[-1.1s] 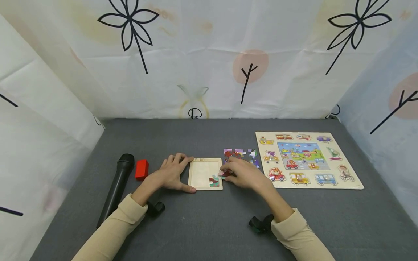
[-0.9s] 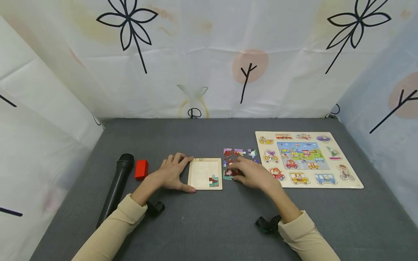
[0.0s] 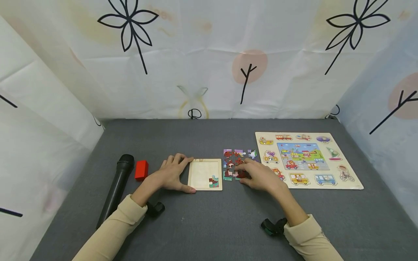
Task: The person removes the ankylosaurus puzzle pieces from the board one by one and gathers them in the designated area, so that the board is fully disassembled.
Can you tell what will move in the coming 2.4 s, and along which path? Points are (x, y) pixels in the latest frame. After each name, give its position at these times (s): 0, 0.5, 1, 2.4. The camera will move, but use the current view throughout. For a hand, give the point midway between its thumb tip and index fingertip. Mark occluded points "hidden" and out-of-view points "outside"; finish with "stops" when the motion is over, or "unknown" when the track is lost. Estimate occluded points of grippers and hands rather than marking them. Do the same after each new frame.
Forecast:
right hand: (237, 177) (228, 176) (211, 182) unknown

